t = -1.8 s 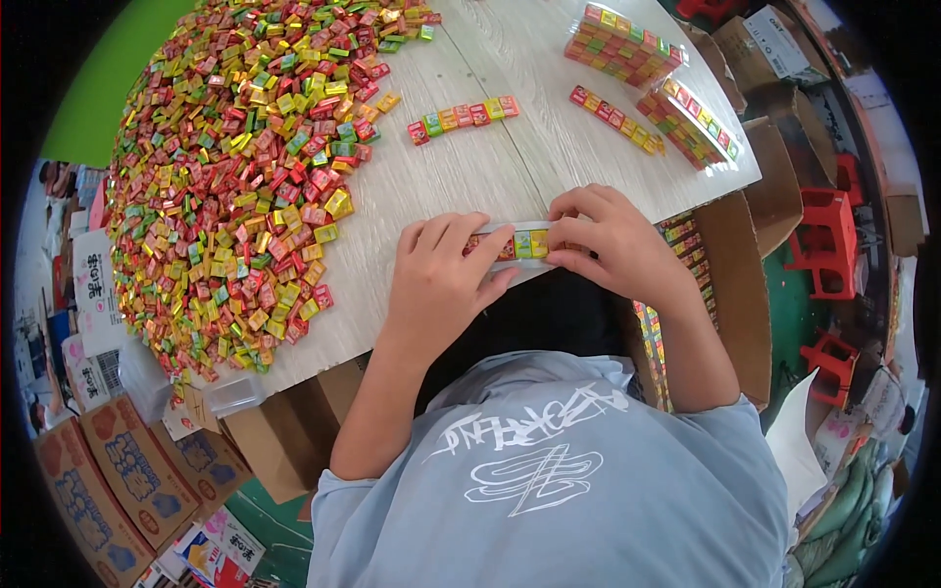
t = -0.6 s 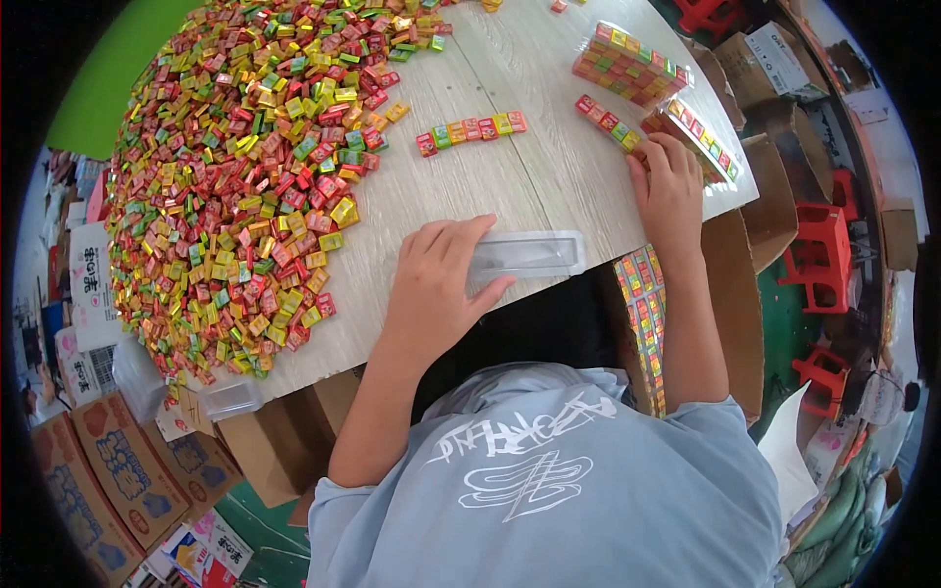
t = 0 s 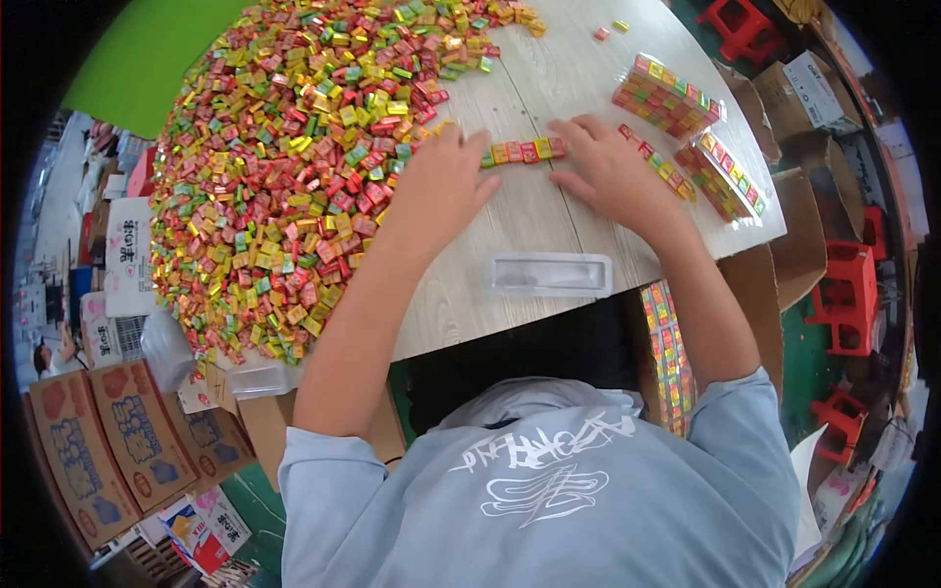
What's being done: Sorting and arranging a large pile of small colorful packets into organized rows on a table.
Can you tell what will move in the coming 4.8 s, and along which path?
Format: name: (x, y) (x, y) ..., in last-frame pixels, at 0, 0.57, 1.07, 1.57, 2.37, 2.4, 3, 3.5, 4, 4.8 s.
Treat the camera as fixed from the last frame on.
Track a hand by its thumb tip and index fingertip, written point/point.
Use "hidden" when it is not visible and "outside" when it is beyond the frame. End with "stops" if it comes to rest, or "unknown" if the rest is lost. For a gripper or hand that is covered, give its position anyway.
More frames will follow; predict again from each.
row of colorful packets: (512, 153) (549, 246) (541, 275) (545, 280) (544, 280) (544, 280) (549, 280) (538, 290) (518, 293) (533, 279)
clear plastic tray: (550, 273) (550, 273) (544, 284) (544, 284) (543, 289) (543, 289) (546, 293) (533, 303) (513, 308) (532, 304)
left hand: (492, 174)/(479, 137) (538, 260)/(535, 236) (522, 321)/(523, 270) (525, 298)/(522, 272) (523, 301)/(524, 281) (523, 302)/(524, 282) (522, 308)/(530, 276) (520, 313)/(525, 284) (505, 310)/(515, 275) (498, 297)/(503, 253)
right hand: (558, 166)/(559, 135) (569, 261)/(568, 228) (580, 316)/(582, 279) (573, 301)/(575, 274) (567, 307)/(568, 281) (567, 308)/(568, 281) (566, 305)/(566, 280) (555, 314)/(551, 285) (533, 314)/(529, 284) (565, 308)/(562, 289)

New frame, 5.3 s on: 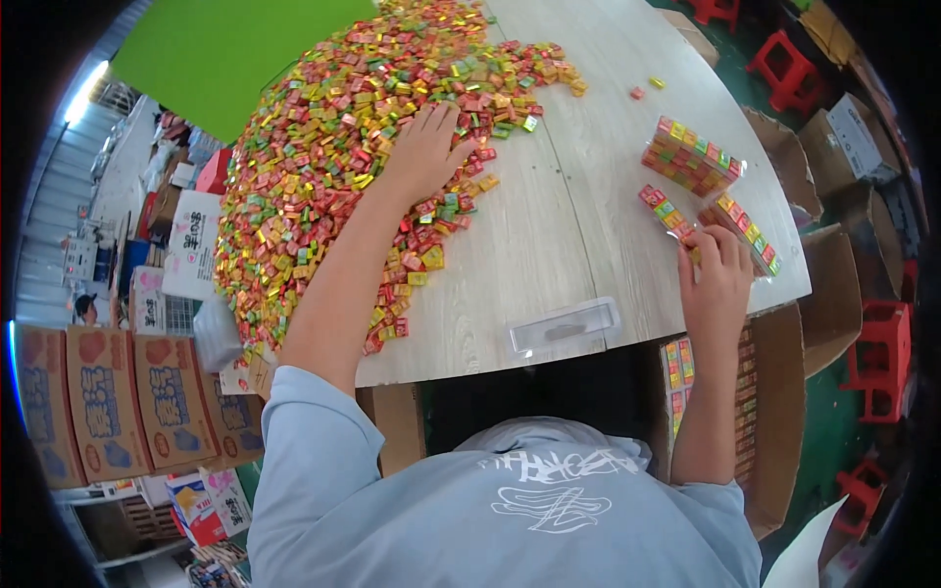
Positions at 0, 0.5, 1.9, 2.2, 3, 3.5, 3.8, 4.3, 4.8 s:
red packet: hidden hidden (469, 286) (484, 294) (481, 295) (478, 296) (480, 296) (495, 291) (491, 293)
red packet: hidden hidden (502, 258) (502, 258) (500, 256) (497, 282) (497, 276) (513, 276) (513, 285)
red packet: hidden hidden (536, 246) (536, 246) (546, 273) (534, 280) (535, 276) (539, 271) (565, 270)
left hand: (473, 147)/(454, 107) (537, 210)/(551, 165) (486, 320)/(480, 299) (493, 328)/(488, 306) (502, 300)/(499, 264) (497, 300)/(493, 269) (493, 313)/(486, 265) (480, 307)/(495, 258) (506, 303)/(508, 270)
right hand: (686, 251)/(695, 240) (685, 249)/(698, 233) (545, 281)/(542, 266) (552, 284)/(545, 265) (546, 289)/(538, 262) (527, 293)/(519, 272) (526, 288)/(520, 268) (527, 289)/(515, 260) (562, 286)/(549, 260)

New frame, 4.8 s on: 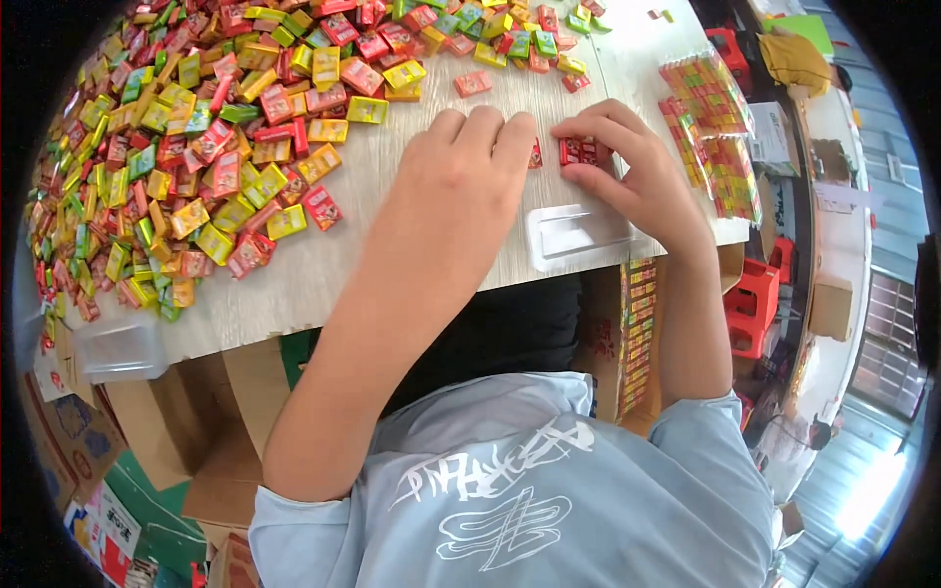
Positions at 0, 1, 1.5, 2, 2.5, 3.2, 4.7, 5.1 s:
red packet: (486, 160) (473, 166) (464, 166) (468, 156) (479, 166) (493, 172) stops
red packet: (534, 153) (531, 152) (531, 152) (531, 152) (531, 152) (531, 152) (531, 152) (521, 96)
red packet: (591, 151) (611, 156) (609, 157) (614, 150) (614, 137) (561, 66) (483, 100) (474, 113)
left hand: (494, 180)/(521, 129) (462, 190)/(482, 135) (448, 197)/(466, 141) (449, 186)/(473, 130) (462, 190)/(485, 134) (499, 97)/(527, 44) (462, 167)/(453, 96) (480, 171)/(468, 135)
right hand: (569, 172)/(560, 134) (597, 181)/(598, 144) (597, 181)/(596, 147) (598, 168)/(605, 136) (601, 157)/(616, 138) (545, 84)/(546, 60) (502, 124)/(518, 100) (524, 116)/(527, 98)

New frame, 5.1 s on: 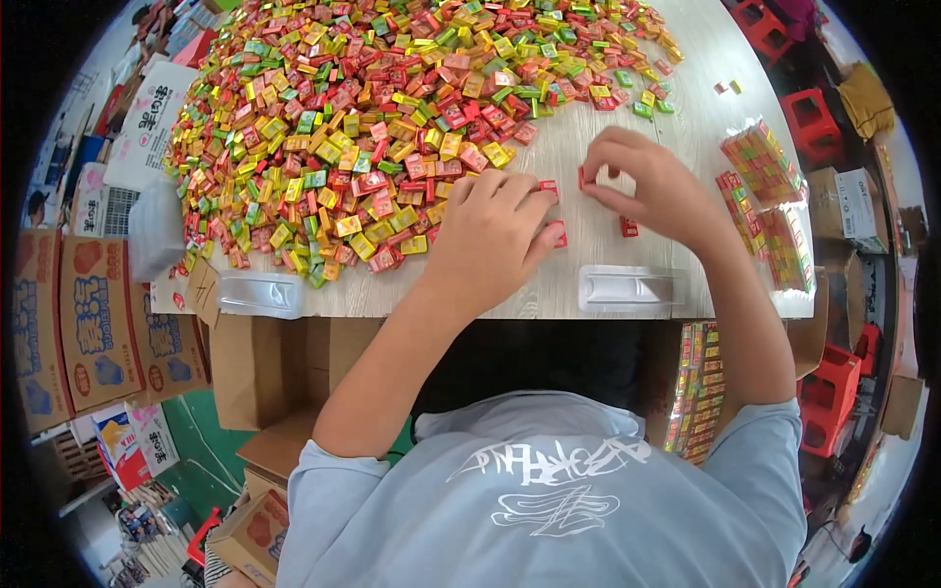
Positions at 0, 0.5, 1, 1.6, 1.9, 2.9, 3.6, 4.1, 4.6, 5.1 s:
red packet: (582, 178) (542, 169) stops
red packet: (628, 226) (625, 220) (566, 144) (553, 146) stops
left hand: (554, 233)/(547, 205) (553, 243)/(547, 209) (549, 241)/(545, 210) (492, 181)/(493, 156) (491, 176)/(492, 173) (502, 256)/(500, 245) (495, 256)/(498, 241) (498, 251)/(503, 237) stops
right hand: (591, 192)/(594, 178) (628, 219)/(627, 201) (576, 159)/(580, 147) (551, 122)/(555, 106) (555, 108)/(566, 98) (579, 131)/(575, 117) (614, 138)/(621, 125) (646, 108)/(653, 97) (640, 99)/(646, 83) (582, 155)/(585, 137)

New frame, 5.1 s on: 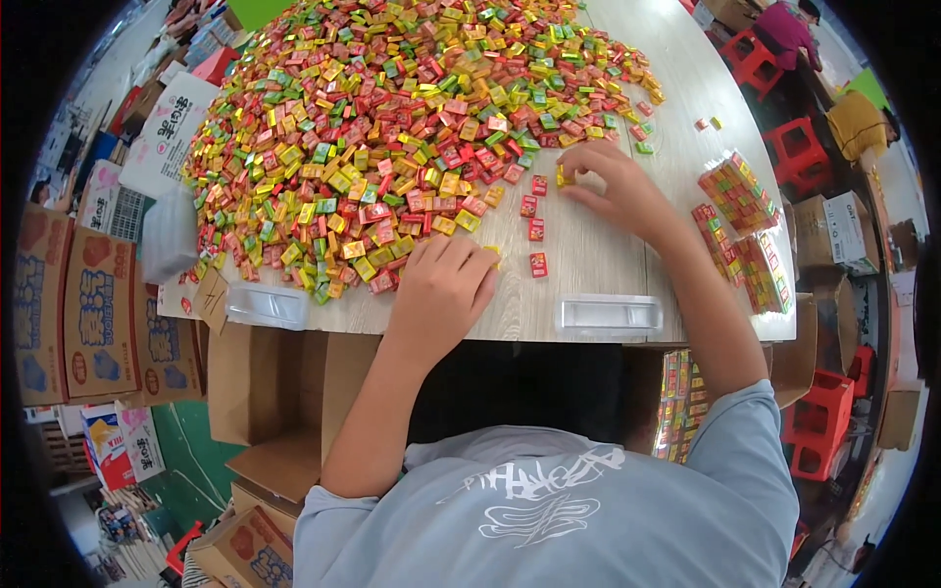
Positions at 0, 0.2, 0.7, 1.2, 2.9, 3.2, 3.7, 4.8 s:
yellow packet: (493, 251) (488, 250) (491, 251) (494, 258) (559, 264) stops
left hand: (488, 274)/(487, 261) (487, 272)/(488, 260) (488, 272)/(487, 261) (492, 270)/(492, 257) (494, 317)/(501, 302) stops
right hand: (565, 192)/(568, 175) (570, 189)/(573, 175) (571, 220)/(574, 208) (588, 247)/(586, 237) (641, 160)/(653, 158) (654, 131)/(667, 126) (649, 136)/(661, 132) (610, 130)/(621, 117)

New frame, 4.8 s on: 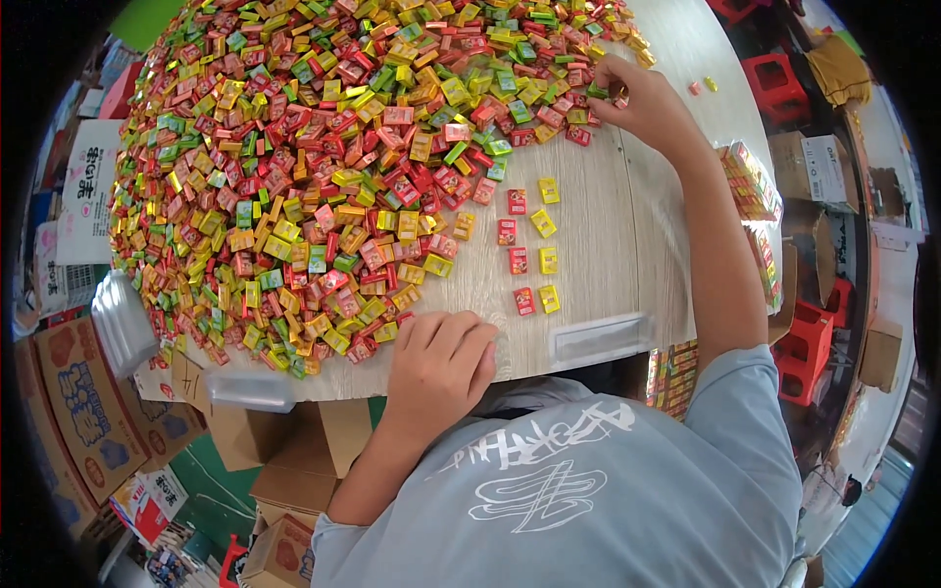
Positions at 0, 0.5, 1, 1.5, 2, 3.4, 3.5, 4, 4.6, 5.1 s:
green packet: (597, 91) (601, 93) (573, 184) stops
green packet: hidden hidden (580, 180) (579, 223) stops
pink packet: (624, 110) (624, 110) (624, 110) (624, 110) (624, 110) (624, 110) (623, 113) (635, 77) stops
right hand: (593, 102)/(606, 85) (598, 105)/(609, 87) (585, 197)/(592, 178) (590, 234)/(601, 221) (587, 272)/(595, 260) (629, 103)/(621, 90) (627, 112)/(616, 100) (648, 85)/(635, 63) (645, 72)/(624, 56) (637, 75)/(625, 67)

